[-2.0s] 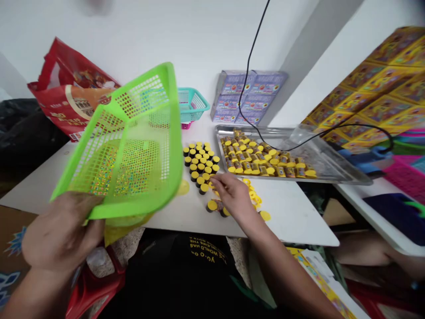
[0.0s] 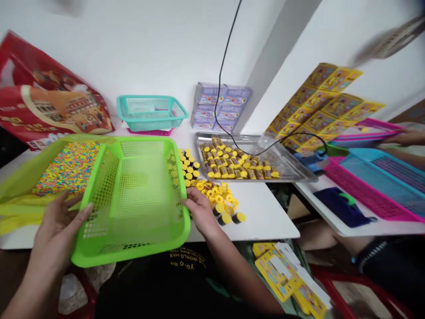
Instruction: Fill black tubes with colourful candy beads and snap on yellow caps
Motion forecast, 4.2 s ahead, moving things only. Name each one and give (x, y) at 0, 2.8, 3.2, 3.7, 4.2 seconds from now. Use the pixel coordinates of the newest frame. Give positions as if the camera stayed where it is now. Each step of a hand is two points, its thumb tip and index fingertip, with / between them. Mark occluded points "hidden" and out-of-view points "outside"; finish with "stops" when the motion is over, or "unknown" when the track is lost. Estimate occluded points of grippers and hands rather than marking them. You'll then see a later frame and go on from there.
green plastic basket: (133, 197) (154, 147) (96, 142) (28, 153) outside
white and yellow printed card: hidden (101, 113) (101, 113) (143, 116) (139, 109)
left hand: (89, 204)/(77, 186) (47, 169)/(43, 165) (45, 177)/(37, 174) unknown
right hand: (182, 201)/(180, 197) (167, 167)/(174, 166) (151, 138)/(153, 144) (162, 131)/(160, 124) (165, 115)/(163, 115)

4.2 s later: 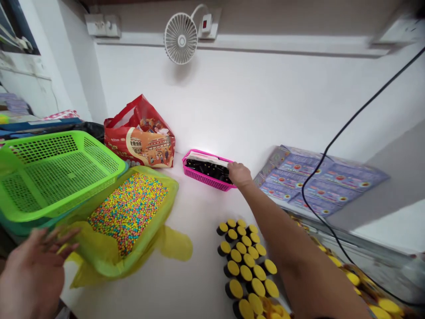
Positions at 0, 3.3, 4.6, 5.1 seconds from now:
pink basket of black tubes: (210, 170) (202, 182) (190, 181) (190, 181)
lined basket of colourful candy beads: (126, 215) (122, 220) (128, 290) (128, 281)
right hand: (232, 171)/(228, 168) (226, 185)/(225, 187) (194, 189)/(199, 183) (161, 252)/(155, 258)

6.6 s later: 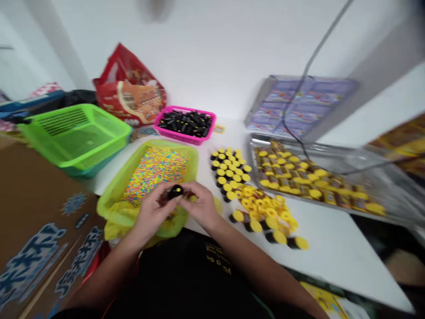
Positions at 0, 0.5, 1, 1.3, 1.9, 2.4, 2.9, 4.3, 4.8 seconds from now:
black tube: (175, 191) (192, 202) (199, 204) (205, 206) (197, 211) (198, 212) (200, 212) (202, 184) (202, 185)
yellow cap: hidden hidden hidden (285, 201) (205, 211) (203, 212) (202, 213) (201, 180) (204, 181)
left hand: (179, 198)/(178, 185) (201, 210)/(195, 196) (210, 210)/(203, 202) (216, 214)/(209, 202) (216, 215)/(208, 208) (201, 202)/(206, 206) (200, 200)/(199, 212) unknown
right hand: (173, 197)/(173, 190) (283, 209)/(287, 209) (277, 209)/(291, 212) (278, 199)/(287, 200) (203, 203)/(205, 203) (203, 202)/(207, 201) (202, 199)/(203, 201) (200, 183)/(202, 181) (213, 176)/(211, 173)

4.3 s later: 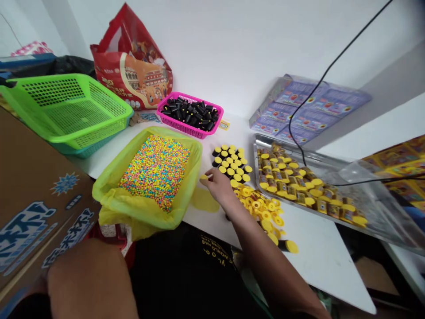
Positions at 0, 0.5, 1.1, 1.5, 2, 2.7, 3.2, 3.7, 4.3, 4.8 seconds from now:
black tube: hidden hidden hidden hidden (163, 168) (155, 164) (155, 174) (156, 176) (158, 176) (164, 173)
right hand: (203, 181)/(205, 178) (217, 175)/(215, 171) (219, 141)/(217, 143) (204, 130)/(206, 125) (164, 169)/(161, 166) (166, 177)/(159, 180) (173, 172)/(174, 172) (164, 166)/(162, 168) (166, 160)/(167, 161) (258, 201)/(260, 200)

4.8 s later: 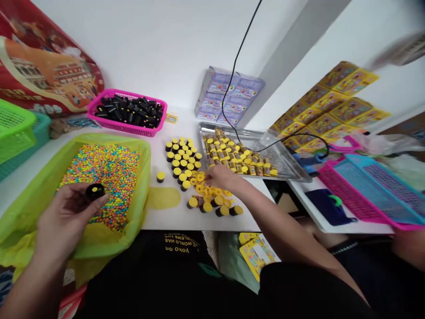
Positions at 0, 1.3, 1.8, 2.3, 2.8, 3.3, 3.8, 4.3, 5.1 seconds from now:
black tube: (95, 191) (143, 209) (135, 209) (135, 206) (132, 210) (128, 206) (128, 209) hidden hidden
yellow cap: hidden (149, 202) (144, 203) (140, 202) (135, 206) (130, 199) (131, 203) hidden hidden
left hand: (110, 195)/(90, 190) (154, 212)/(147, 209) (151, 208)/(143, 206) (146, 207)/(137, 200) (129, 201)/(132, 210) (122, 193)/(124, 207) (125, 196)/(123, 211) (117, 206)/(109, 226) (80, 196)/(86, 206)
right hand: (207, 184)/(208, 182) (144, 195)/(153, 197) (137, 196)/(143, 198) (136, 193)/(139, 196) (129, 193)/(136, 200) (126, 208)/(126, 188) (131, 210)/(122, 207) (162, 166)/(161, 166) (149, 126)/(146, 122)

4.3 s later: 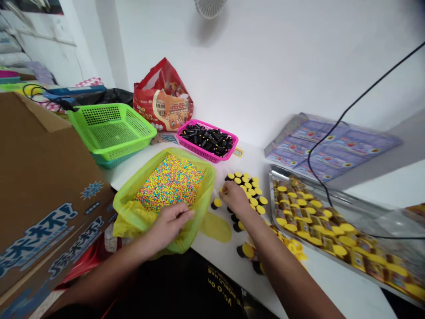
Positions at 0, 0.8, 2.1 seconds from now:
left hand: (195, 211)/(183, 223) (173, 190)/(170, 199) (182, 195)/(179, 180)
right hand: (224, 192)/(223, 192) (219, 151)/(217, 148) (186, 189)/(184, 182)

